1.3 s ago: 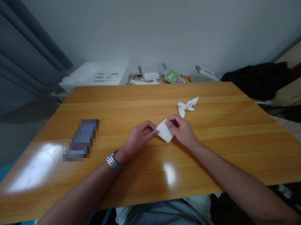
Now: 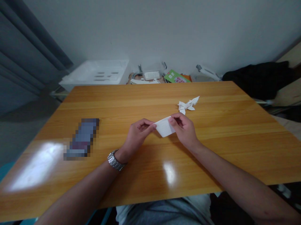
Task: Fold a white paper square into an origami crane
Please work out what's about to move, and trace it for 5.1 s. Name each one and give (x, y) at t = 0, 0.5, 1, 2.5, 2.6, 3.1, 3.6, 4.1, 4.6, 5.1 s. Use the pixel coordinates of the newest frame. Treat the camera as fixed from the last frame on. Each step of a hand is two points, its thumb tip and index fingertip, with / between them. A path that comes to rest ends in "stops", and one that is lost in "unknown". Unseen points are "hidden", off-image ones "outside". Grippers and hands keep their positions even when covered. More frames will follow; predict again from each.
folded white paper square: (165, 127) (165, 127) (162, 129) (162, 132) (160, 132) (158, 140) (160, 136) (158, 138) (160, 136) (161, 132)
right hand: (170, 119)/(170, 121) (169, 119)/(169, 121) (167, 120)/(167, 123) (166, 122)/(166, 126) (165, 122)/(166, 126) (160, 131)/(161, 134) (162, 127)/(163, 131) (160, 129)/(161, 133) (162, 127)/(163, 131) (164, 124)/(165, 127)

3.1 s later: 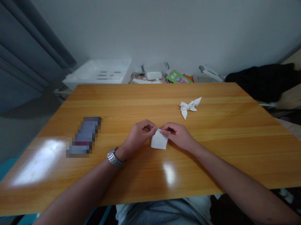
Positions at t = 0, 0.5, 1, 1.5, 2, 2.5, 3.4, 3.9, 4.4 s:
folded white paper square: (159, 140) (161, 136) (159, 137) (161, 136) (163, 132) (164, 128) (161, 131) (163, 130) (164, 130)
left hand: (157, 128)/(155, 130) (158, 127)/(157, 131) (155, 125)/(154, 131) (155, 125)/(155, 128) (157, 125)/(157, 129) (157, 126)/(155, 134) (157, 126)/(155, 130) (154, 127)/(154, 120) (158, 136)/(160, 125)
right hand: (161, 131)/(162, 134) (164, 127)/(165, 131) (162, 129)/(162, 133) (163, 127)/(164, 131) (166, 124)/(166, 127) (168, 121)/(168, 124) (165, 124)/(166, 127) (167, 123)/(164, 124) (166, 122)/(163, 123)

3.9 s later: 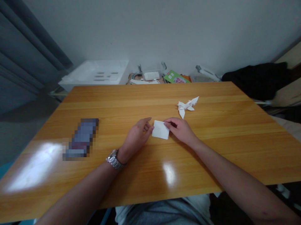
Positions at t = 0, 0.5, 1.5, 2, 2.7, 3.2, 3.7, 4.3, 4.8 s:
folded white paper square: (161, 130) (162, 130) (160, 127) (160, 126) (158, 129) (158, 129) (159, 130) (157, 124) (157, 122)
left hand: (153, 127)/(152, 120) (157, 136)/(158, 125) (152, 140)/(159, 132) (152, 141)/(159, 131) (153, 132)/(152, 124) (153, 132)/(153, 125) (156, 136)/(155, 128) (153, 134)/(153, 123) (152, 132)/(152, 121)
right hand: (165, 124)/(162, 125) (164, 122)/(161, 123) (158, 132)/(157, 119) (163, 129)/(161, 117) (162, 131)/(160, 121) (162, 130)/(160, 120) (164, 126)/(162, 126) (164, 133)/(158, 130) (167, 133)/(159, 132)

